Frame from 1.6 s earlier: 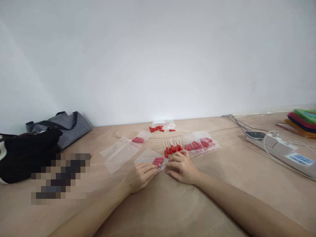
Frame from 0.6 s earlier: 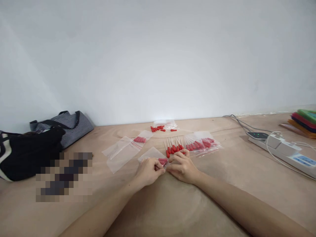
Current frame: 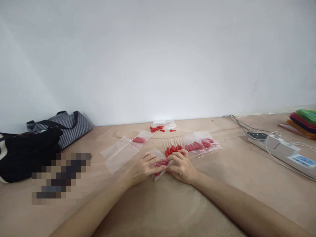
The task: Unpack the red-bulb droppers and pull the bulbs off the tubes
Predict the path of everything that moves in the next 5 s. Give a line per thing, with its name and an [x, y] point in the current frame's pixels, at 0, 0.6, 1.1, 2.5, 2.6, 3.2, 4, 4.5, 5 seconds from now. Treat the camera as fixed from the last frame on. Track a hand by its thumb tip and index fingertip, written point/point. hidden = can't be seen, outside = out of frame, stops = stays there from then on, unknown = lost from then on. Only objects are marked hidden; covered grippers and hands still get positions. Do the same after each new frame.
clear zip bag: [157, 161] [156, 159] [154, 157] [157, 164] [157, 164] [156, 167] [155, 166] stops
left hand: [158, 167]/[166, 168] [163, 170]/[165, 173] [162, 170]/[164, 172] [160, 165]/[162, 168] [157, 165]/[162, 160] [150, 174]/[156, 165] [148, 174]/[154, 165] [146, 176]/[153, 167] [148, 184]/[155, 168]
right hand: [167, 167]/[166, 170] [167, 167]/[168, 170] [167, 167]/[166, 168] [169, 172]/[168, 175] [168, 173]/[167, 174] [166, 172]/[164, 163] [163, 175]/[163, 163] [164, 178]/[166, 168] [164, 176]/[165, 167]

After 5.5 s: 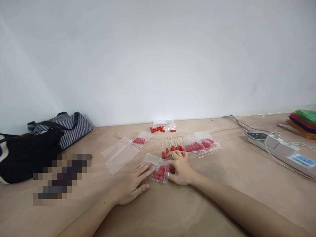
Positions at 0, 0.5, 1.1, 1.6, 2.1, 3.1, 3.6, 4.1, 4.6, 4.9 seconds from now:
clear zip bag: [154, 167] [154, 169] [146, 170] [147, 170] [147, 171] [167, 192] [169, 184] [170, 181] [164, 180] [166, 180]
bunch of red-bulb droppers: [160, 169] [177, 169] [178, 170] [172, 143] [173, 148] stops
bunch of red-bulb droppers: [157, 176] [155, 175] [144, 177] [144, 177] [144, 177] [162, 187] [164, 177] [166, 173] [160, 174] [158, 174]
right hand: [165, 175]/[164, 169] [181, 174]/[180, 167] [182, 173]/[184, 170] [171, 145]/[173, 150] [162, 147]/[167, 149] [177, 183]/[176, 179] [178, 183]/[181, 180] [178, 184]/[172, 176] [178, 180]/[172, 174] [180, 177]/[173, 174]

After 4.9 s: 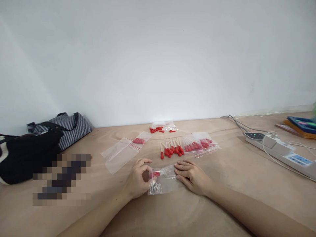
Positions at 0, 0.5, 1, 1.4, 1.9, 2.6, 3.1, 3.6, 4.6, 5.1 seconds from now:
clear zip bag: [164, 180] [162, 179] [163, 173] [163, 173] [163, 173] [163, 173] [163, 174] [163, 175] [120, 153] [120, 153]
bunch of red-bulb droppers: [157, 174] [154, 175] [139, 176] [124, 194] [148, 152] [162, 150] stops
left hand: [153, 176]/[152, 177] [152, 179]/[153, 176] [142, 179]/[141, 178] [128, 191]/[124, 194] [153, 153]/[148, 157] [172, 157]/[169, 146] [166, 152]/[165, 145] [156, 178]/[154, 167] [145, 142]/[143, 141] [145, 136]/[144, 136]

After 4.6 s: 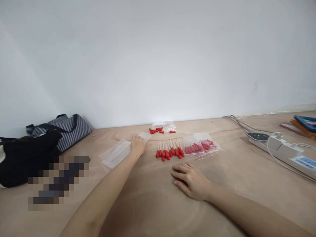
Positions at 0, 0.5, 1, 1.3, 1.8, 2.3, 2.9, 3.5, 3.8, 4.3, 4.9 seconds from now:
clear zip bag: [142, 138] [145, 136] [164, 191] [176, 189] [172, 177] [174, 181] [174, 183] [174, 185] [178, 187] stops
left hand: [145, 143]/[142, 142] [144, 138]/[144, 138] [151, 170]/[154, 169] [163, 181]/[165, 187] [166, 180]/[159, 166] [165, 173]/[159, 166] [167, 178]/[159, 168] [164, 176]/[160, 168] [160, 179]/[164, 174] [163, 182]/[166, 184] [160, 182]/[162, 184]
right hand: [176, 183]/[170, 177] [176, 182]/[170, 174] [174, 176]/[171, 159] [172, 204]/[166, 168] [176, 185]/[167, 182] [167, 174]/[160, 168] [165, 171]/[157, 170] [166, 172]/[165, 177] [169, 172]/[166, 176] [167, 175]/[162, 177] [166, 176]/[163, 181]

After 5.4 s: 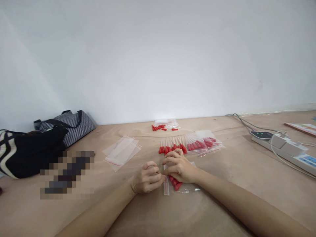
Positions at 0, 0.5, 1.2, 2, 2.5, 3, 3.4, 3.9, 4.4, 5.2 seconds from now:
clear zip bag: [180, 182] [180, 183] [180, 182] [180, 182] [181, 182] [181, 181] [181, 181] [180, 180] [174, 174] [175, 175]
left hand: [164, 178]/[164, 181] [163, 178]/[164, 180] [161, 177]/[165, 179] [162, 177]/[165, 178] [163, 177]/[166, 178] [164, 171]/[166, 172] [164, 173]/[168, 175] [163, 173]/[165, 176] [158, 173]/[162, 174] [170, 176]/[166, 167]
right hand: [167, 171]/[163, 176] [168, 172]/[164, 174] [169, 172]/[165, 174] [170, 172]/[165, 175] [169, 173]/[168, 176] [170, 168]/[168, 173] [169, 168]/[163, 170] [170, 168]/[168, 172] [177, 176]/[170, 161] [182, 191]/[171, 166]

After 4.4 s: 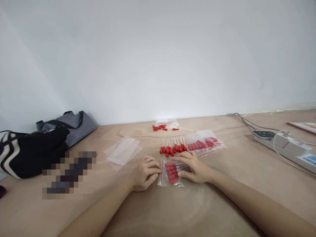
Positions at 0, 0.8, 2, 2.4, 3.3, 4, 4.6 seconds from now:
bunch of red-bulb droppers: [172, 167] [170, 169] [158, 173] [154, 174] [151, 149] [156, 147] [157, 147]
left hand: [159, 172]/[164, 174] [172, 175]/[167, 167] [157, 176]/[159, 175] [156, 178]/[154, 177] [155, 148]/[154, 152] [156, 144]/[152, 144] [166, 177]/[166, 172]
right hand: [178, 176]/[171, 160] [183, 190]/[172, 166] unknown

